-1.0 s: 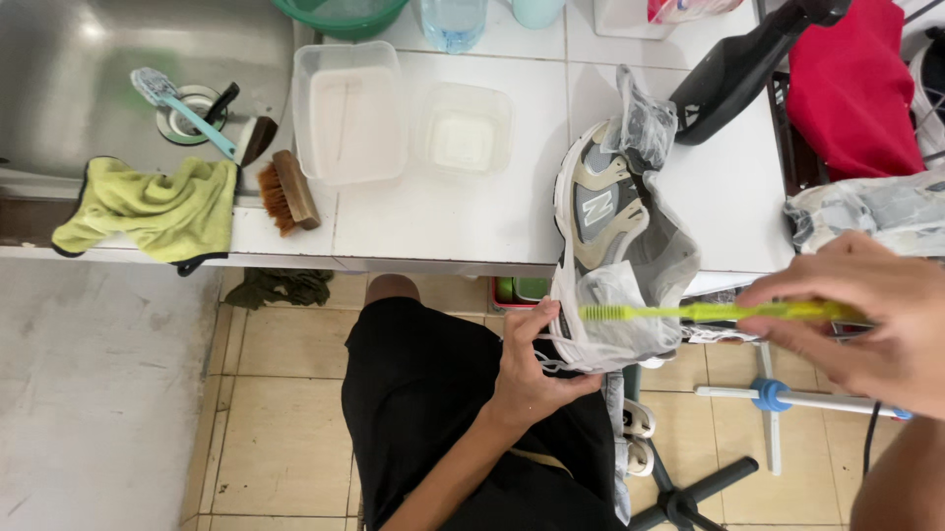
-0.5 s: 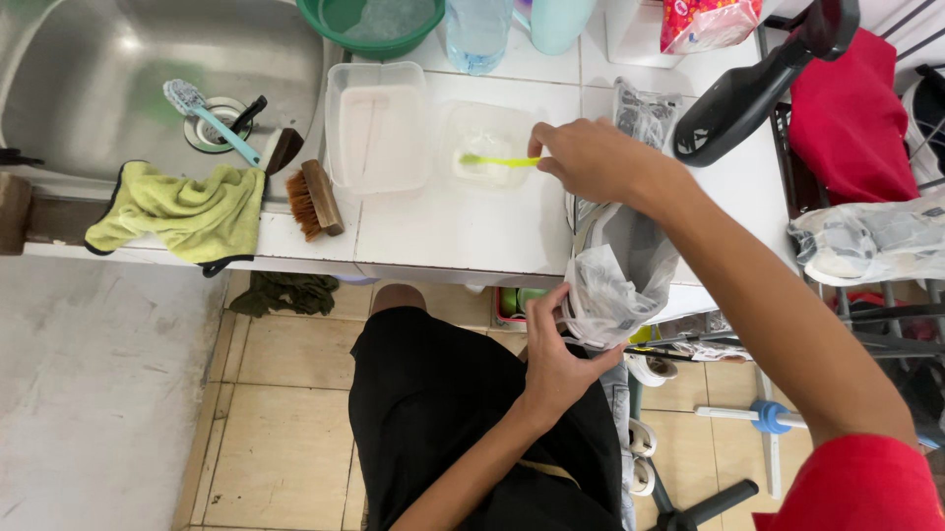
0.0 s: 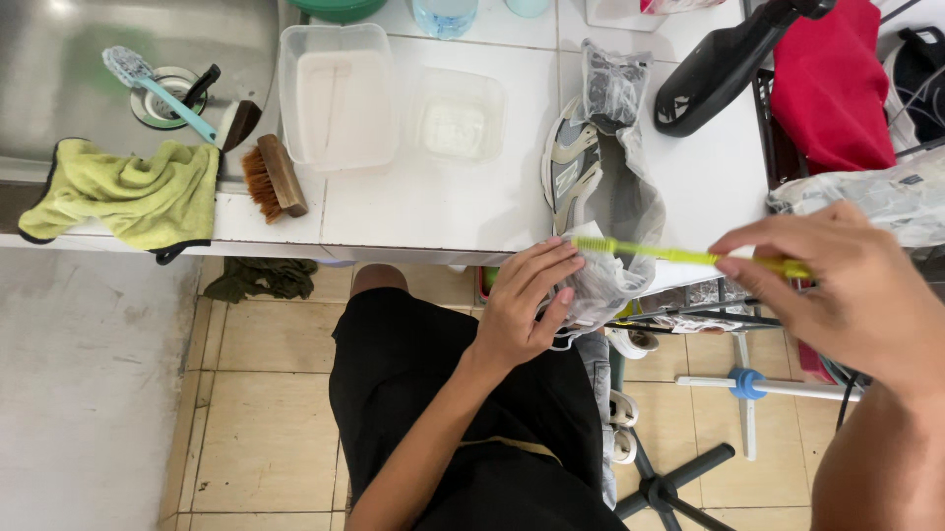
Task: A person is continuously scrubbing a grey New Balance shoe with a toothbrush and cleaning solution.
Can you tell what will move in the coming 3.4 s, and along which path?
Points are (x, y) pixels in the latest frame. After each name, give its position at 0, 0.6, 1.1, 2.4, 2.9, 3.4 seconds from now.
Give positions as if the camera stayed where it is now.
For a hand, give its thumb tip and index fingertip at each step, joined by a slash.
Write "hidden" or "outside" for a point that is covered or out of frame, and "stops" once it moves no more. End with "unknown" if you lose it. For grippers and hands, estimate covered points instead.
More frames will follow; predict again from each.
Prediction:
yellow-green toothbrush: (691, 257) (697, 262) (659, 245) (728, 320) (528, 117) (679, 328)
grey New Balance shoe partly covered in plastic: (598, 192) (608, 189) (616, 186) (618, 192) (612, 199) (612, 199)
left hand: (569, 289)/(579, 261) (589, 255)/(592, 251) (596, 257)/(596, 253) (599, 253)/(599, 238) (555, 362)/(557, 337) (483, 328)/(493, 309)
right hand: (721, 274)/(716, 260) (722, 269)/(729, 278) (678, 253)/(696, 276) (748, 345)/(736, 315) (534, 120)/(534, 112) (745, 342)/(735, 315)

